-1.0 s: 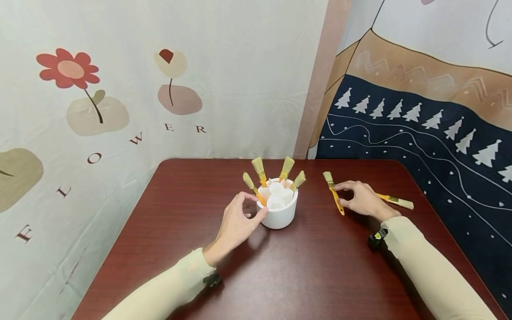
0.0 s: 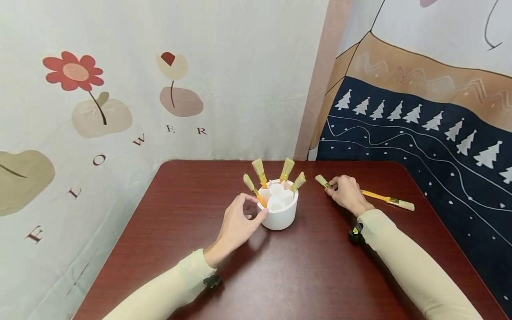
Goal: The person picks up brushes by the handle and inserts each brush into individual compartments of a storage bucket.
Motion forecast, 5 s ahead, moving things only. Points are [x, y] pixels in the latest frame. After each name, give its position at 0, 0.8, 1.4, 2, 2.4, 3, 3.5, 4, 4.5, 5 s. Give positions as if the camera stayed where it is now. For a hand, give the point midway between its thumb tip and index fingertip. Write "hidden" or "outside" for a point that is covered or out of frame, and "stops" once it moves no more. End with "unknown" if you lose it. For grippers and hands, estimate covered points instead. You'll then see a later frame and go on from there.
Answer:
paintbrush with orange handle: [330, 188] [328, 186] [332, 187] [327, 184] [324, 184] [309, 185] [297, 184] [288, 187] [281, 191] [278, 196]
right hand: [321, 188] [319, 185] [321, 180] [318, 176] [315, 176] [301, 180] [292, 183] [283, 187] [275, 192] [272, 199]

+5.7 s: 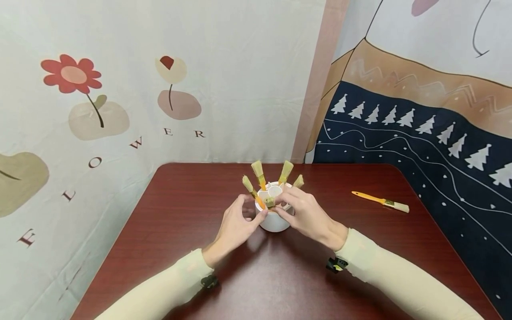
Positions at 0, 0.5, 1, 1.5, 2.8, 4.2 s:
right hand: [267, 209] [266, 211] [275, 208] [293, 198] [346, 188] [380, 204]

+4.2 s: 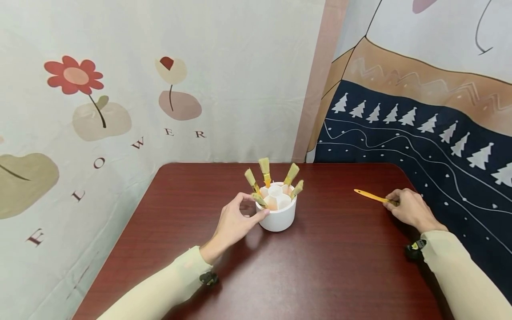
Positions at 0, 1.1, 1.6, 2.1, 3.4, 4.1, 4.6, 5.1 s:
paintbrush with orange handle: [383, 200] [371, 196] [361, 193] [353, 188] [337, 188] [323, 192] [308, 193] [293, 193]
right hand: [382, 203] [367, 199] [358, 193] [351, 187] [336, 185] [321, 190] [306, 192] [292, 193]

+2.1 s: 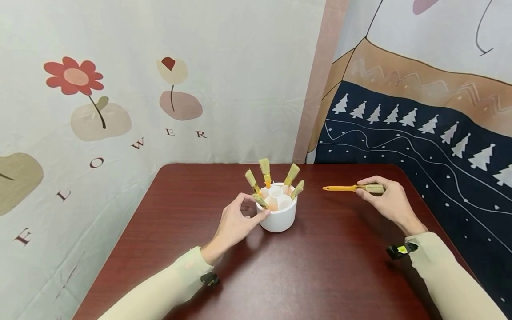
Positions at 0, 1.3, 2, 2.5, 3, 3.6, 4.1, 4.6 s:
paintbrush with orange handle: [354, 188] [339, 188] [326, 192] [310, 192] [297, 191] [288, 196] [283, 203] [282, 206]
right hand: [351, 188] [338, 185] [323, 190] [307, 192] [294, 193] [284, 198] [279, 210] [280, 210]

